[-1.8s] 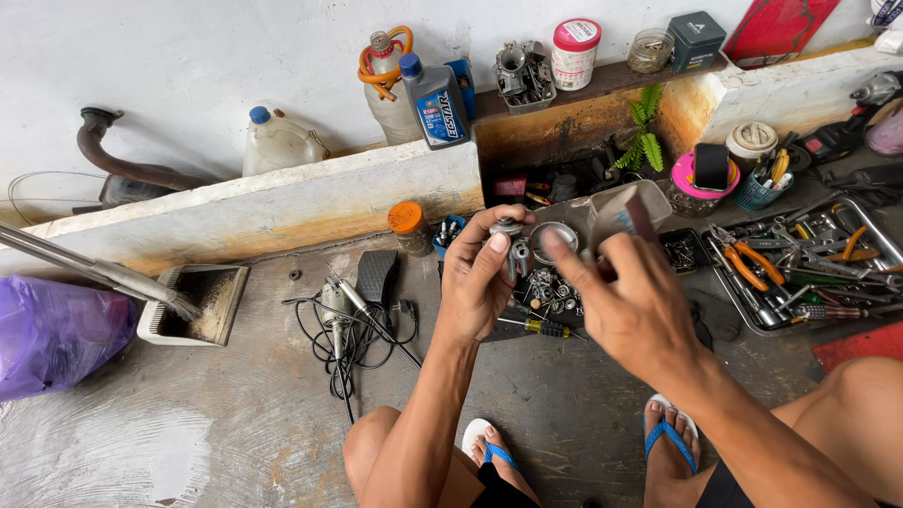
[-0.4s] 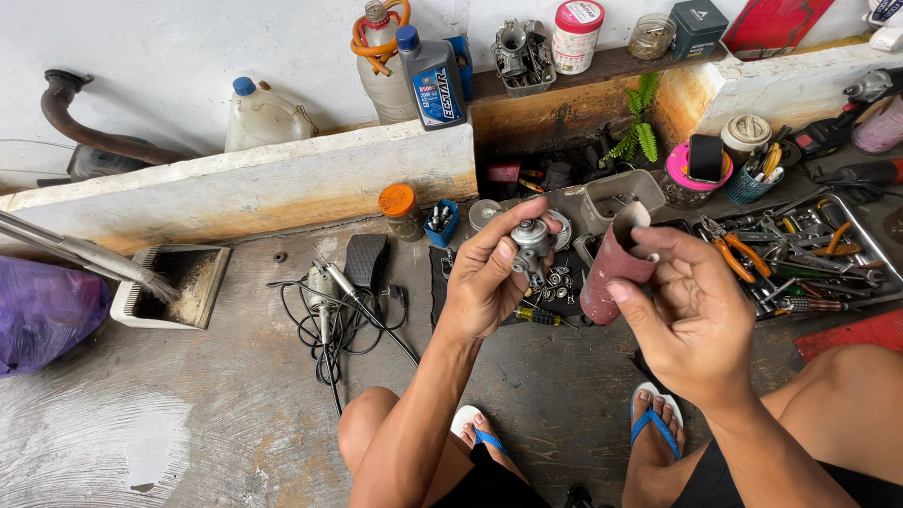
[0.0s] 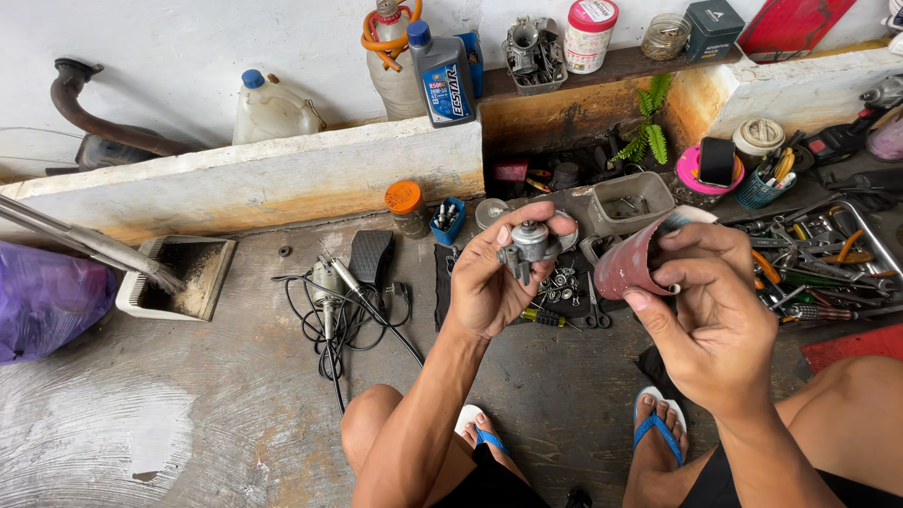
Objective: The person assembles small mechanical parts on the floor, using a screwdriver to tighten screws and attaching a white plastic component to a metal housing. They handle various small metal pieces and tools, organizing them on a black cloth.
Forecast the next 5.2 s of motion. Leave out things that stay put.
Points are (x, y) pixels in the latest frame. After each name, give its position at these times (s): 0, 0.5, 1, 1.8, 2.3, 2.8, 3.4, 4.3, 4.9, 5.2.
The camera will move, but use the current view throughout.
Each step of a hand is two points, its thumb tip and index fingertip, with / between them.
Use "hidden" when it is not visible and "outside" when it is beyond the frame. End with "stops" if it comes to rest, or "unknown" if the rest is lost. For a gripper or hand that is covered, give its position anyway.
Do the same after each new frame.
gray metal carburetor bowl housing: (528, 246) (519, 244) (517, 230) (485, 234) (484, 243) (496, 250) (481, 273) (464, 298) (451, 310) (451, 305)
curled red sandpaper: (635, 258) (627, 258) (625, 251) hidden hidden (630, 336) stops
left hand: (507, 235)/(547, 209) (501, 231)/(538, 206) (497, 220)/(532, 195) (491, 232)/(486, 223) (479, 234)/(477, 233) (491, 233)/(497, 229) (512, 236)/(520, 235) (461, 298)/(458, 294) (444, 311)/(443, 306) (443, 301)/(438, 300)
right hand: (637, 291)/(661, 282) (634, 287)/(656, 282) (635, 272)/(658, 265) (600, 317)/(602, 316) (607, 325)/(611, 317) (628, 251)/(624, 241) (588, 244)/(577, 226) (472, 294)/(470, 291) (457, 304)/(455, 303) (459, 299)/(459, 299)

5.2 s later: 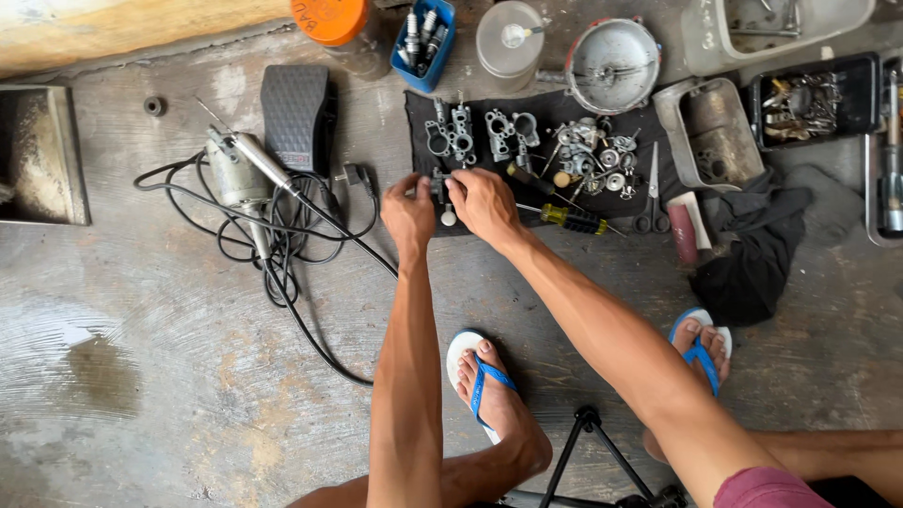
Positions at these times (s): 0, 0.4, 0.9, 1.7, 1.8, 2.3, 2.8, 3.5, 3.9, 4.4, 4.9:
tiny metal needle valve: hidden hidden hidden hidden hidden hidden hidden hidden hidden (667, 137) outside
small round metal cap: hidden hidden hidden (566, 166) (563, 164) (554, 149) (549, 151) (550, 154) (560, 155) (579, 152) hidden
left hand: (424, 179)/(417, 174) (501, 180)/(505, 177) (582, 177)/(588, 144) (559, 179)/(557, 166) (556, 176)/(551, 165) (550, 162)/(540, 156) (549, 164)/(537, 157) (548, 166)/(538, 160) (559, 166)/(550, 161) (593, 171)/(578, 168) (647, 113)/(628, 99)
right hand: (449, 182)/(449, 177) (603, 201)/(597, 191) (638, 165)/(633, 152) (627, 164)/(623, 153) (631, 158)/(625, 147) (609, 165)/(605, 160) (572, 164)/(575, 164) (583, 160)/(585, 163) (578, 169)/(586, 169) (666, 148)/(679, 138) outside

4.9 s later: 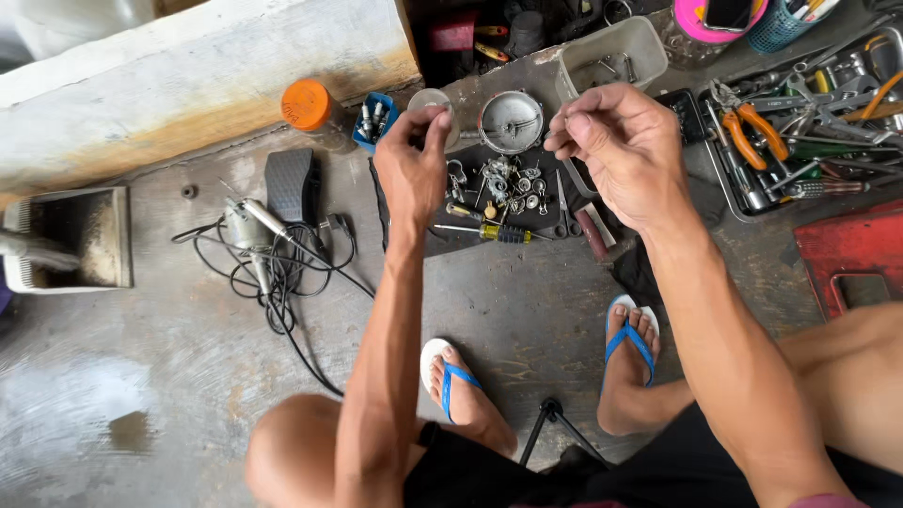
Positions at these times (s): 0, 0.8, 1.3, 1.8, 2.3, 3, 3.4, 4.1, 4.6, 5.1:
tiny metal needle valve: (563, 117) (544, 265) (555, 343) (563, 376) (556, 368) (543, 318) (548, 318) (566, 354) (586, 367) (565, 314)
left hand: (447, 114)/(447, 114) (539, 281)/(548, 280) (534, 343)/(540, 345) (542, 392)/(554, 398) (540, 394)/(552, 397) (525, 341)/(532, 345) (533, 340)/(538, 328) (550, 368)/(551, 365) (570, 392)/(580, 393) (549, 347)/(555, 332)
right hand: (569, 129)/(571, 114) (552, 256)/(547, 260) (634, 277)/(598, 255) (599, 374)/(585, 348) (574, 351)/(572, 338) (589, 313)/(555, 297) (579, 306)/(566, 294) (588, 344)/(587, 335) (603, 355)/(607, 345) (586, 295)/(585, 291)

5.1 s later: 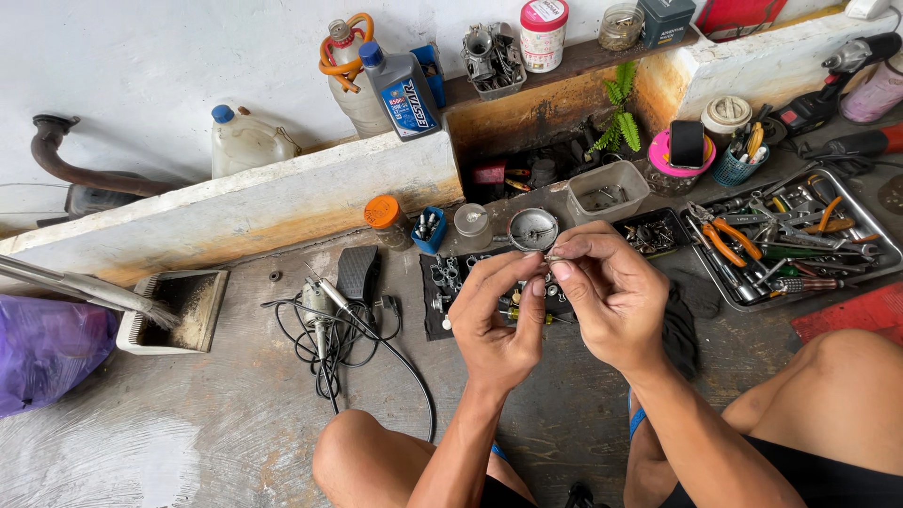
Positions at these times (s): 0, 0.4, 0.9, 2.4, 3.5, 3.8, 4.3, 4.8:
tiny metal needle valve: (546, 261) (544, 260) (546, 272) (545, 277) (547, 283) (545, 283) (542, 286) (507, 266)
left hand: (537, 275)/(537, 257) (536, 278)/(536, 258) (539, 285)/(535, 263) (522, 283)/(533, 269) (537, 287)/(537, 278) (535, 287)/(534, 278) (535, 290)/(532, 280) (502, 274)/(500, 268)
right hand: (559, 258)/(559, 255) (556, 259)/(558, 255) (553, 271)/(558, 267) (565, 280)/(559, 276) (559, 286)/(556, 277) (556, 288)/(553, 278) (551, 289)/(550, 281) (520, 267)/(519, 265)

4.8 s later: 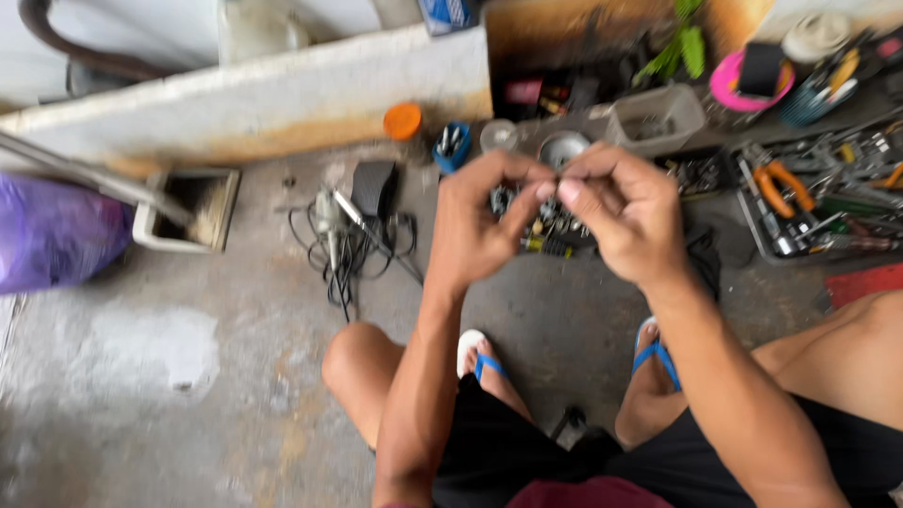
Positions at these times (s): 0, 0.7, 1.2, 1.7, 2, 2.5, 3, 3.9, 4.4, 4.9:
white plastic float: hidden hidden (461, 250) (459, 254) (462, 245) (501, 165) (480, 181) (471, 233) (517, 116) (553, 96)
tiny metal needle valve: (557, 179) (537, 167) (557, 168) (564, 172) (563, 167) (569, 148) (565, 150) (569, 137) (572, 127) (610, 102)
left hand: (554, 186)/(552, 179) (533, 170)/(531, 153) (468, 250)/(452, 254) (465, 246)/(454, 251) (470, 235)/(463, 239) (517, 163)/(502, 149) (476, 167)/(481, 161) (478, 239)/(470, 224) (532, 132)/(523, 97) (556, 110)/(561, 66)
right hand: (569, 183)/(569, 181) (544, 171)/(543, 161) (563, 171)/(558, 159) (571, 177)/(568, 166) (571, 173)/(565, 160) (573, 148)/(563, 144) (570, 149)/(562, 146) (556, 180)/(549, 176) (576, 134)/(581, 122) (615, 114)/(624, 102)

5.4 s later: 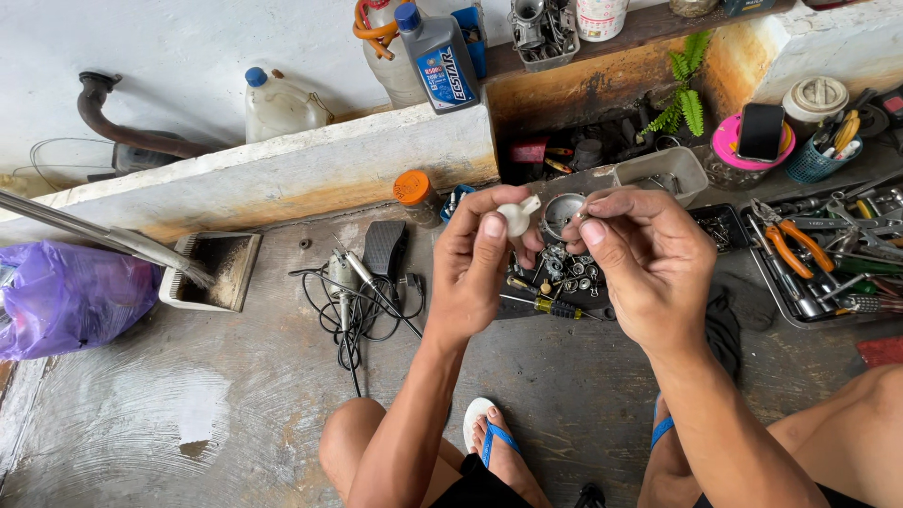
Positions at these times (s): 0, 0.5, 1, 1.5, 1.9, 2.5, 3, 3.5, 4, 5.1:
white plastic float: (516, 216) (507, 229) (514, 233) (517, 234) (519, 240) (520, 241) (518, 238) (521, 243) (516, 234) (554, 220)
tiny metal needle valve: (583, 214) (542, 231) (532, 225) (531, 231) (537, 232) (540, 232) hidden hidden hidden hidden
left hand: (493, 220)/(519, 194) (476, 227)/(517, 211) (487, 228)/(520, 210) (490, 230)/(514, 204) (494, 238)/(517, 225) (493, 238)/(516, 224) (511, 252)/(511, 215) (527, 261)/(510, 222) (535, 248)/(501, 228) (505, 231)/(493, 214)
right hand: (589, 227)/(597, 216) (552, 233)/(558, 229) (541, 230)/(547, 225) (534, 235)/(539, 232) (542, 238)/(559, 235) (549, 236)/(567, 228) (546, 240)/(555, 219) (545, 249)/(544, 219) (546, 251)/(558, 212) (549, 235)/(559, 213)

